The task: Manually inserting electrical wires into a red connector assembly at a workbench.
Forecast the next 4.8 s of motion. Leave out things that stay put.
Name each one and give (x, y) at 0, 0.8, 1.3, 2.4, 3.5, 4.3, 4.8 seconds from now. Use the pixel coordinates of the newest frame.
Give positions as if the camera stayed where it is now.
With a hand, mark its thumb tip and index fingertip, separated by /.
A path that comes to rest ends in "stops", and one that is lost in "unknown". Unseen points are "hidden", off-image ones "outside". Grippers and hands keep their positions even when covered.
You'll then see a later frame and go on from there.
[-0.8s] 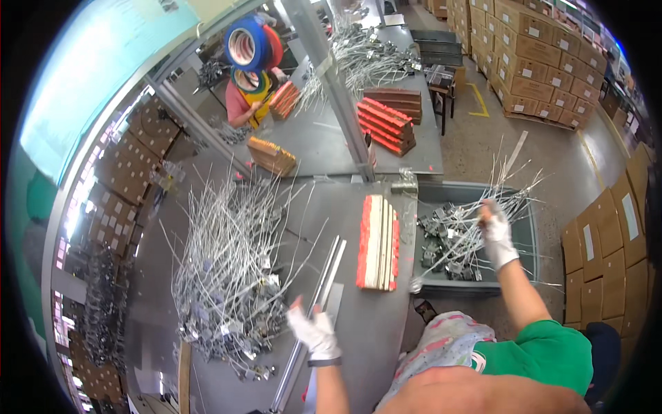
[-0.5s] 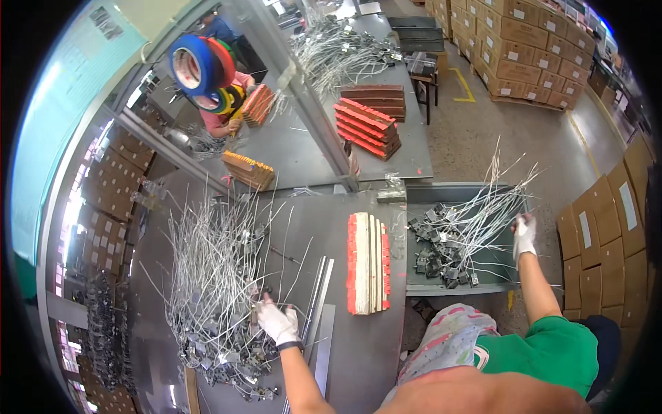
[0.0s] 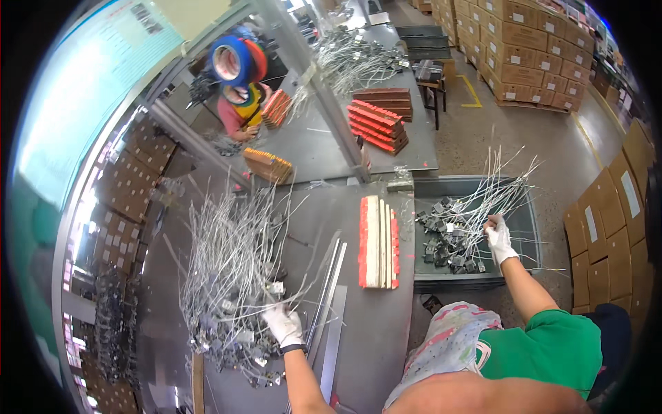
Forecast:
small metal switch with long white wire: (281, 302) (267, 331) (280, 331) (376, 318) (421, 273) (420, 275) (416, 280)
left hand: (288, 313)/(286, 307) (249, 313)/(258, 315) (258, 315)/(239, 304) (368, 347)/(373, 334) (416, 299)/(415, 288) stops
right hand: (485, 227)/(486, 215) (448, 269)/(447, 258) (439, 284)/(438, 275) (412, 300)/(401, 292) (409, 219)/(410, 213) (400, 219)/(403, 222) (421, 247)/(427, 243)

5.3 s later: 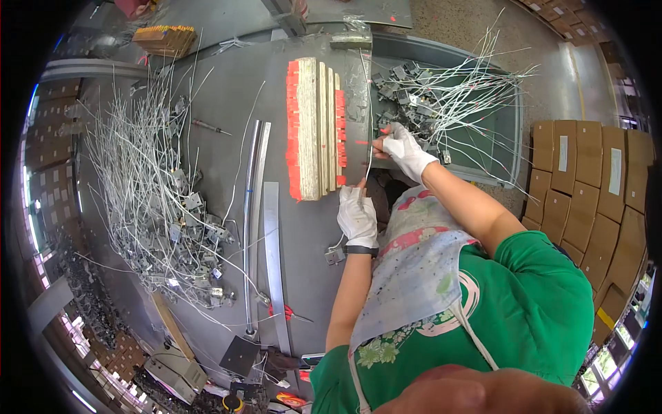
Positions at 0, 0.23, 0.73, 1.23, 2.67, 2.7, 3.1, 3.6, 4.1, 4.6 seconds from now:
small metal switch with long white wire: (368, 169) (364, 172) (345, 208) (410, 167) hidden hidden hidden hidden hidden hidden
small metal switch with long white wire: hidden hidden hidden (237, 287) (337, 230) (339, 224) (367, 159) (367, 157) (363, 163) (357, 221)
left hand: (364, 192)/(364, 180) (361, 199)/(361, 187) (334, 234)/(335, 226) (316, 233)/(303, 221) (345, 245)/(341, 232) (345, 237)/(341, 224) (368, 184)/(363, 172) (368, 177)/(364, 164) (364, 186)/(359, 172) (360, 226)/(362, 215)
right hand: (375, 140)/(381, 130) (375, 139)/(381, 126) (365, 186)/(365, 160) (447, 110)/(448, 109) (340, 170)/(332, 171) (350, 158)/(339, 159) (362, 98)/(353, 105) (379, 140)/(376, 145) (366, 147)/(361, 148) (363, 188)/(358, 183)

